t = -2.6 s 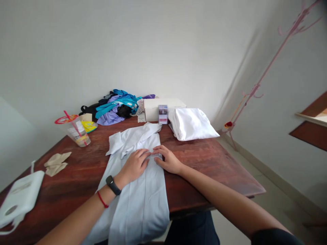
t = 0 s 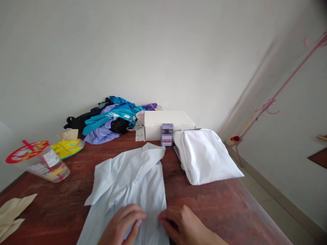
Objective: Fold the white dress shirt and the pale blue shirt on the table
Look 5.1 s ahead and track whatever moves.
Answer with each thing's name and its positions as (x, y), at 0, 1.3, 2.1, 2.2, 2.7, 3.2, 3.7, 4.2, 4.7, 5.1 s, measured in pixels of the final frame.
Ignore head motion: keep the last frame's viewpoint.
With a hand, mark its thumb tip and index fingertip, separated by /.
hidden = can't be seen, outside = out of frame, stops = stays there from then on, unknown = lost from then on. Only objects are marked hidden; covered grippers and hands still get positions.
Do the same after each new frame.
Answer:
pale blue button-up shirt: (131, 214) (131, 214) (132, 220) (132, 223) (125, 244) outside outside outside outside outside
left hand: (140, 221)/(146, 221) (141, 219)/(147, 221) (122, 196)/(121, 183) (124, 199)/(127, 187) outside outside outside outside outside outside
right hand: (165, 225)/(159, 228) (164, 217)/(159, 222) (170, 198)/(166, 199) (170, 200)/(165, 200) (167, 231)/(153, 212) outside outside outside outside outside/(229, 229)

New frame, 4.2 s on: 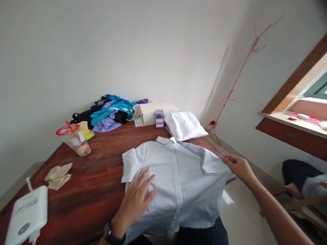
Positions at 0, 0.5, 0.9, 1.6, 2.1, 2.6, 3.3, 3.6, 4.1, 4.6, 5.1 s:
pale blue button-up shirt: (174, 185) (172, 181) (172, 182) (176, 186) (176, 182) (175, 177) (176, 179) stops
left hand: (153, 190)/(155, 175) (153, 190)/(155, 176) (154, 196)/(154, 177) (171, 178)/(174, 165) (156, 157)/(154, 148) (156, 157)/(155, 150) (157, 157)/(155, 149) (153, 152)/(154, 148) (157, 151)/(159, 148) (156, 149)/(151, 142) (160, 154)/(162, 145)
right hand: (221, 157)/(222, 159) (181, 183)/(176, 177) (197, 167)/(198, 157) (200, 167)/(200, 160) (187, 160)/(184, 156) (169, 148)/(168, 151) (169, 150)/(174, 151) (169, 150)/(174, 151) (171, 146)/(171, 146) (171, 146)/(172, 149) (170, 147)/(173, 151)

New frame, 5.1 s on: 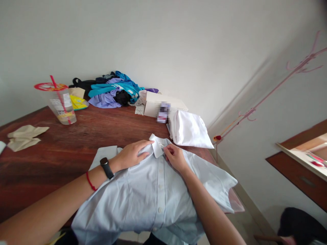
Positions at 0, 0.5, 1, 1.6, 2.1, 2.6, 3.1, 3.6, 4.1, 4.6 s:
left hand: (149, 152)/(155, 142) (155, 161)/(158, 159) (158, 165)/(159, 145) (155, 159)/(153, 150) (151, 151)/(152, 144) (149, 146)/(148, 134) (150, 144)/(150, 138) (149, 142)/(151, 139) (150, 144)/(152, 143) (148, 140)/(148, 143)
right hand: (164, 148)/(166, 154) (165, 149)/(166, 156) (162, 152)/(163, 157) (161, 153)/(162, 157) (181, 141)/(179, 142) (179, 142)/(174, 137) (174, 144)/(172, 137) (176, 142)/(174, 143) (183, 139)/(180, 143) (173, 154)/(176, 132)

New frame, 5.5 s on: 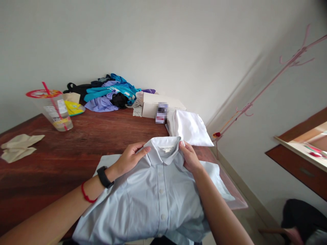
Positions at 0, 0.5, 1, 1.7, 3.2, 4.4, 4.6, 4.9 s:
pale blue button-up shirt: (159, 193) (159, 194) (159, 194) (158, 194) (145, 192) (145, 196) (145, 193) (146, 189)
left hand: (151, 149)/(153, 150) (149, 146)/(142, 157) (149, 146)/(146, 157) (141, 137)/(145, 148) unknown
right hand: (179, 142)/(174, 145) (181, 142)/(178, 146) (180, 142)/(176, 145) (178, 143)/(174, 146) (165, 126)/(167, 135) (192, 160)/(194, 163) (190, 155)/(191, 157) (189, 150)/(191, 153)

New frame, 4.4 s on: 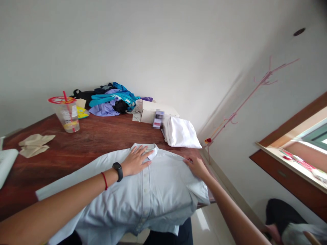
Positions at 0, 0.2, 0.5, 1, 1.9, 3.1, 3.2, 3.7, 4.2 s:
pale blue button-up shirt: (143, 191) (144, 189) (144, 185) (143, 184) (143, 182) (144, 185) stops
left hand: (151, 162)/(154, 151) (151, 157)/(154, 147) (152, 151)/(155, 143) (154, 149)/(156, 141) (153, 149)/(156, 142) (152, 147)/(153, 138) (152, 147)/(152, 137) stops
right hand: (185, 160)/(186, 163) (183, 155)/(184, 157) (182, 152)/(184, 154) (186, 150)/(186, 153) (196, 148)/(199, 153) (194, 148)/(196, 153) (193, 148)/(196, 154) (194, 148)/(197, 154) (188, 157)/(194, 160)

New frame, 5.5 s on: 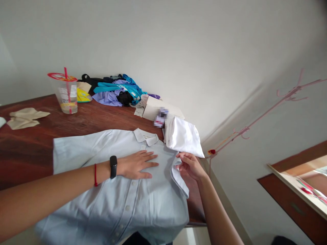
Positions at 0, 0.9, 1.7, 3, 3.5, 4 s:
left hand: (151, 178)/(160, 166) (152, 181)/(163, 166) (150, 191)/(162, 178) (153, 181)/(159, 170) (153, 179)/(155, 178) (150, 144)/(156, 152)
right hand: (180, 156)/(177, 158) (164, 157)/(161, 153) (166, 154)/(163, 153) (174, 192)/(171, 179) (171, 159)/(165, 158) unknown

